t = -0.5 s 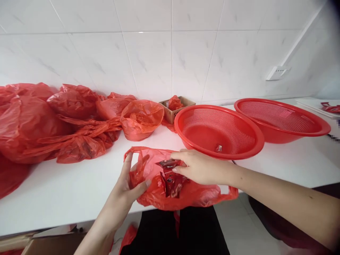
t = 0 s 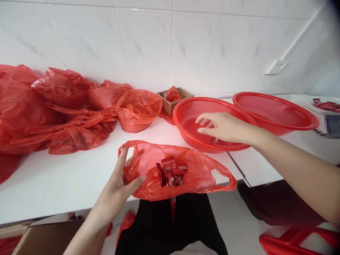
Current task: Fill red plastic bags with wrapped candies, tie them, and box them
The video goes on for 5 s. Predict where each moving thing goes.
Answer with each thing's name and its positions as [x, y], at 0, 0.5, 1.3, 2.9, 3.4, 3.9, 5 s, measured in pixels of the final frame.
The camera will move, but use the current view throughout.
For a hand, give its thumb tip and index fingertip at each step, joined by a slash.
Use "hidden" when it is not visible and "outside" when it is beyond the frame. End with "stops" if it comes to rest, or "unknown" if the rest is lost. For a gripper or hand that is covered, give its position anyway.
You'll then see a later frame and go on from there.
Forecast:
red plastic bag: [173, 171] [172, 174] [167, 177] [140, 160] [151, 196] [145, 165] [153, 164]
red plastic colander: [214, 125] [214, 125] [215, 128] [221, 127] stops
left hand: [145, 169]/[126, 145] [147, 171]/[126, 147] [139, 171]/[126, 151] unknown
right hand: [199, 135]/[197, 128] [204, 144]/[207, 146] [219, 162]/[203, 152] [223, 74]/[224, 72] [149, 109]/[133, 97] [162, 124]/[152, 119] [166, 156]/[171, 152]

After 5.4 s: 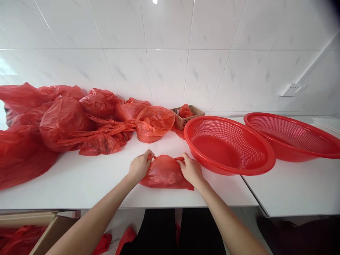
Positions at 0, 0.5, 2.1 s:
red plastic bag: [165, 173] [163, 173] [100, 156]
left hand: [152, 156]/[152, 159] [148, 158]/[147, 160] [89, 133]/[91, 132]
right hand: [179, 161]/[180, 162] [178, 164]/[180, 167] [182, 171]/[183, 173]

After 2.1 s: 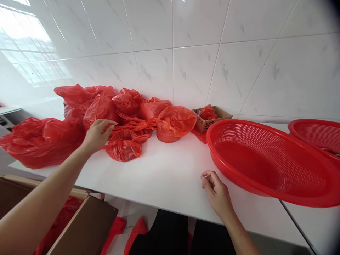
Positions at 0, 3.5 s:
right hand: [202, 177]/[202, 179] [260, 218]/[256, 220]

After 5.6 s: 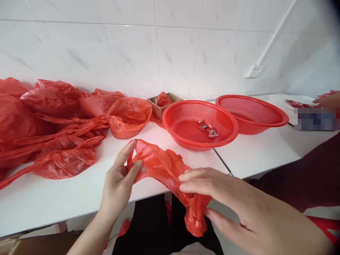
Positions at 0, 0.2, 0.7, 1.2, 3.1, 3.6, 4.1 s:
red plastic bag: [167, 174] [168, 173] [160, 167] [164, 167] hidden [167, 169] [168, 168]
red wrapped candy: [202, 125] [202, 125] [202, 125] [202, 125] [190, 116] [178, 136] [163, 160]
right hand: [211, 208]/[181, 193] [180, 182]/[160, 174] [178, 172]/[172, 162] [152, 220]/[151, 213] [189, 121]/[186, 121] unknown

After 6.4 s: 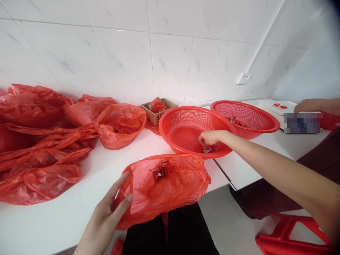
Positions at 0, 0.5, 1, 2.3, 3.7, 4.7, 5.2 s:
red plastic bag: [164, 187] [164, 187] [156, 188] [163, 186] [157, 186] [157, 183] [156, 182]
few red wrapped candies: [205, 147] [200, 138] [165, 175] [148, 185] stops
red candy packet: [211, 143] [211, 143] [211, 143] [207, 133] [146, 168] stops
left hand: [133, 189]/[130, 171] [132, 189]/[131, 172] [134, 192]/[130, 170] [133, 194]/[128, 174] [125, 197]/[128, 195] [131, 182]/[135, 186] [129, 188]/[133, 190]
right hand: [207, 150]/[204, 148] [200, 148]/[199, 143] [158, 167]/[156, 163] [207, 140]/[206, 138] [197, 180]/[197, 173] [185, 174]/[186, 177] [183, 173]/[185, 174]

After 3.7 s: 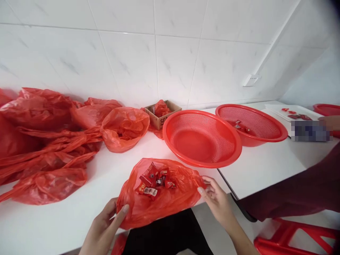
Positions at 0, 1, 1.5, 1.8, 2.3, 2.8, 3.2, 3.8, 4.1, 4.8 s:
red plastic bag: [159, 193] [159, 189] [158, 188] [158, 188] [147, 204] hidden outside [103, 219] [136, 194] [128, 194]
left hand: [129, 205]/[131, 201] [135, 189]/[138, 191] [133, 194]/[136, 196] [133, 196]/[136, 197] [83, 212]/[92, 213] unknown
right hand: [199, 188]/[199, 181] [187, 182]/[187, 184] [185, 180]/[187, 180] [185, 180]/[187, 176] [186, 182]/[183, 166] [199, 145]/[185, 135] [104, 199]/[101, 181] [130, 202]/[115, 216] [141, 153]/[131, 150] [166, 152]/[163, 156]

